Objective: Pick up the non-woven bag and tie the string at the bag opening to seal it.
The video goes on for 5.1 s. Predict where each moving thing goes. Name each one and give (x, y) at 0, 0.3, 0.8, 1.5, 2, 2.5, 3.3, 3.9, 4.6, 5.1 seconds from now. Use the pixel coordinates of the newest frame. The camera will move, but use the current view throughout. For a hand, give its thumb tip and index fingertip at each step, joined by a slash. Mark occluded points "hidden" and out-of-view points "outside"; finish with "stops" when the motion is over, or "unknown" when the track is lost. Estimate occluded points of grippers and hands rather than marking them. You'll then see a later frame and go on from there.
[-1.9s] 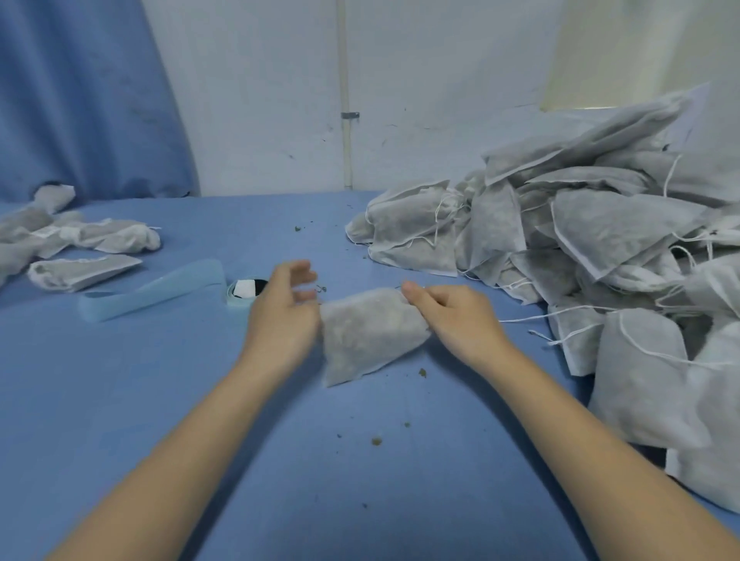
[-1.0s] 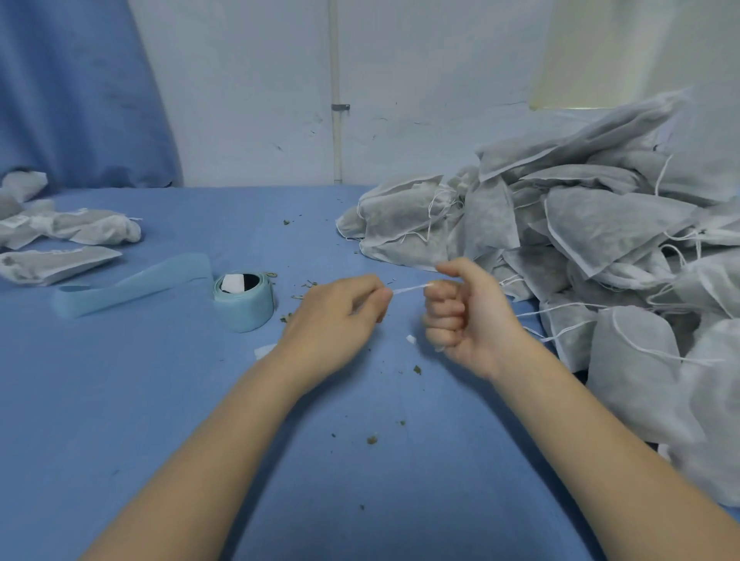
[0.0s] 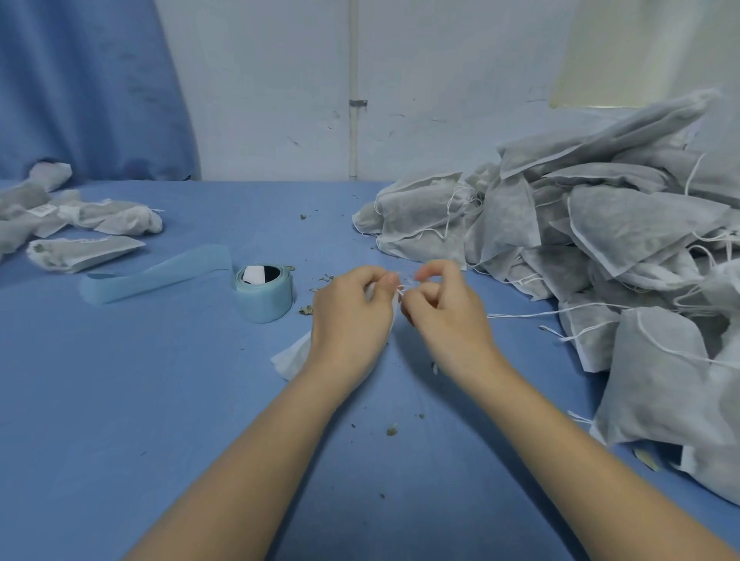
white non-woven drawstring bag: (298, 356) (354, 360) (282, 318) (290, 327) (289, 334) (291, 344) (417, 383) (428, 321) (347, 262) (206, 242)
left hand: (389, 271)/(400, 288) (376, 265)/(392, 280) (392, 283)/(388, 295) (400, 286)/(410, 300) (392, 281)/(399, 293) (394, 268)/(392, 279) (349, 239)/(359, 240) (414, 280)/(420, 331) (359, 252)/(342, 245) (198, 235)/(173, 245)
right hand: (408, 290)/(407, 279) (390, 286)/(384, 294) (403, 285)/(397, 305) (409, 292)/(410, 304) (417, 298)/(412, 299) (420, 273)/(413, 287) (396, 258)/(399, 265) (467, 221)/(470, 223) (372, 261)/(371, 243) (308, 286)/(281, 257)

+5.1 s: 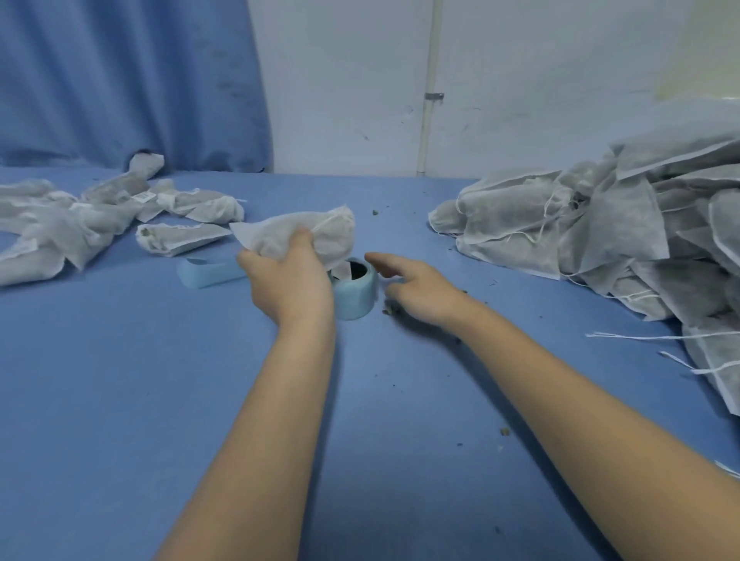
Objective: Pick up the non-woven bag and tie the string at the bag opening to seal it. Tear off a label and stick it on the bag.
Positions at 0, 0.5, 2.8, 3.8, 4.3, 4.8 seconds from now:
white non-woven drawstring bag: (301, 235) (318, 235) (161, 194) stops
white non-woven drawstring bag: (624, 223) (624, 223) (624, 223) (593, 228) (483, 252) (461, 290)
small white printed label: hidden (385, 293) hidden (169, 189) stops
left hand: (296, 228)/(271, 236) (317, 224)/(295, 229) (413, 213)/(439, 220) (463, 282)/(470, 282) (449, 247)/(453, 265) (432, 274)/(435, 266)
right hand: (393, 285)/(365, 254) (372, 295)/(384, 285) (387, 223)/(366, 206) (578, 255)/(589, 238) (461, 287)/(483, 270) (498, 261)/(493, 279)

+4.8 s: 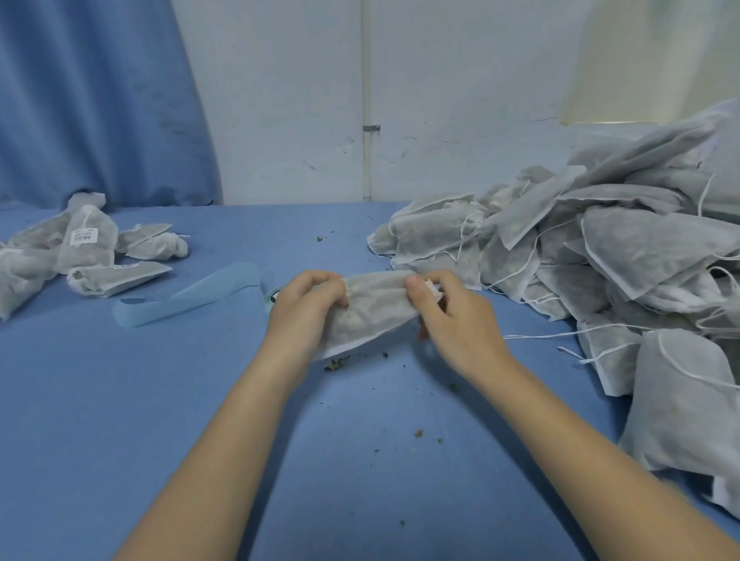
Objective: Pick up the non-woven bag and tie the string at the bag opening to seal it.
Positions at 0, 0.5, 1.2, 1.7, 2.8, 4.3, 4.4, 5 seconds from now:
white non-woven drawstring bag: (370, 309) (321, 354) (291, 376) (291, 370) (294, 366) (407, 388) (412, 360) (378, 326)
left hand: (345, 297)/(350, 289) (435, 331)/(420, 288) (387, 279)/(390, 286) (374, 283)/(381, 296) (369, 287)/(383, 299) (381, 271)/(371, 274) (402, 277)/(392, 292) (359, 274)/(390, 298)
right hand: (407, 279)/(408, 296) (397, 287)/(402, 279) (414, 288)/(391, 266) (388, 306)/(365, 289) (389, 293)/(382, 302) (408, 263)/(410, 265) (441, 255)/(442, 263) (395, 297)/(400, 297)

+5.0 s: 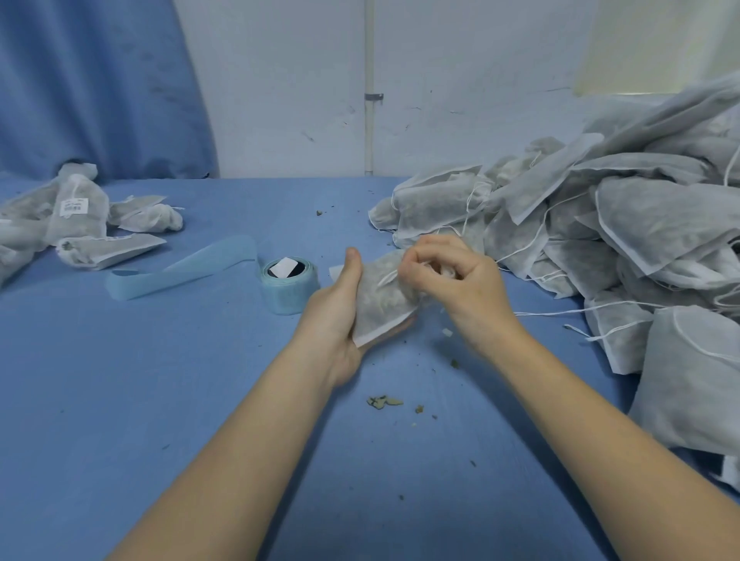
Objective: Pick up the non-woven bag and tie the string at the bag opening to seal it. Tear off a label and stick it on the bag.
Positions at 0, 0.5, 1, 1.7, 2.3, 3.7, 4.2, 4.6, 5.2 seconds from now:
white non-woven drawstring bag: (379, 296) (331, 246) (250, 245) (258, 242) (264, 244) (320, 238) (332, 244) (295, 225) (191, 194)
small white printed label: hidden hidden hidden hidden hidden (327, 236) (333, 240) (283, 216) hidden
left hand: (359, 246)/(391, 272) (326, 243)/(331, 237) (237, 236)/(232, 236) (249, 234)/(242, 232) (254, 236)/(249, 232) (331, 244)/(328, 229) (319, 225)/(326, 231) (241, 205)/(270, 223) (317, 227)/(348, 234)
right hand: (397, 270)/(403, 269) (382, 229)/(380, 216) (331, 285)/(312, 261) (302, 292)/(323, 269) (301, 293)/(310, 271) (323, 225)/(344, 190) (322, 228)/(347, 196) (288, 221)/(331, 224) (311, 231)/(282, 224)

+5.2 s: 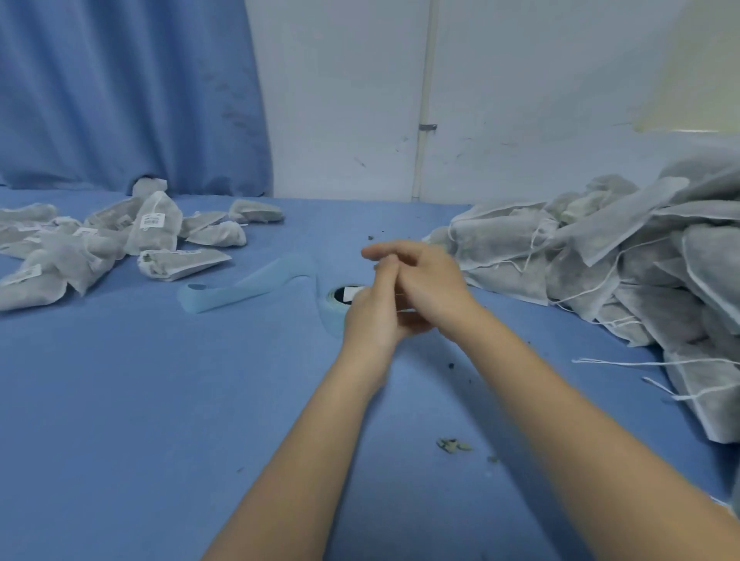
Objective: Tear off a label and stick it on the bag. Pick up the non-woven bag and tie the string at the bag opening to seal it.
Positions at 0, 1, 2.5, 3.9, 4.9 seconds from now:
white non-woven drawstring bag: (497, 236) (459, 254) (364, 338) (437, 361) (375, 372)
left hand: (391, 259)/(417, 267) (429, 279)/(400, 254) (493, 319)/(485, 322) (436, 284)/(458, 293) (457, 299)/(470, 329)
right hand: (382, 261)/(356, 254) (446, 280)/(451, 271) (498, 288)/(502, 333) (455, 300)/(454, 305) (485, 306)/(477, 314)

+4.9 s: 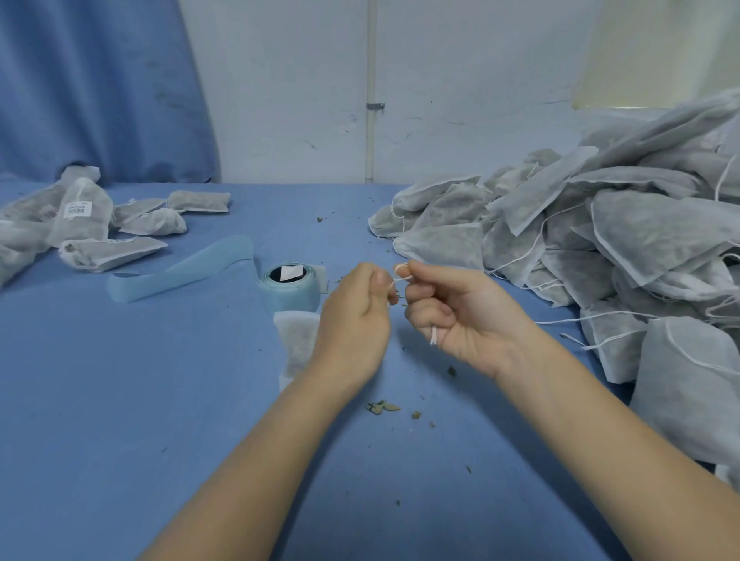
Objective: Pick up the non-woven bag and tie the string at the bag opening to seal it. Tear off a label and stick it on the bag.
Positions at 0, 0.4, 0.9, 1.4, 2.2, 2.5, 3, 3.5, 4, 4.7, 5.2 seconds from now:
white non-woven drawstring bag: (299, 342) (294, 345) (293, 342) (402, 366) (388, 294) (381, 283) (243, 250) (251, 250) (285, 223) (292, 238) (340, 242)
small white printed label: hidden hidden hidden hidden hidden hidden hidden (337, 246) (319, 224) (313, 236) (332, 230)
left hand: (381, 268)/(394, 296) (387, 264)/(391, 259) (378, 253)/(382, 259) (334, 241)/(344, 241) (353, 248)/(393, 273) (374, 272)/(386, 277) (225, 254)/(232, 257) (229, 245)/(241, 257) (285, 220)/(272, 247) (302, 218)/(308, 250) (333, 241)/(339, 239)
right hand: (404, 272)/(396, 280) (406, 269)/(407, 278) (398, 262)/(397, 268) (384, 260)/(388, 265) (399, 287)/(405, 286) (386, 265)/(389, 256) (323, 281)/(326, 270) (350, 255)/(347, 261) (328, 221)/(322, 231) (325, 241)/(307, 221) (335, 249)/(362, 213)

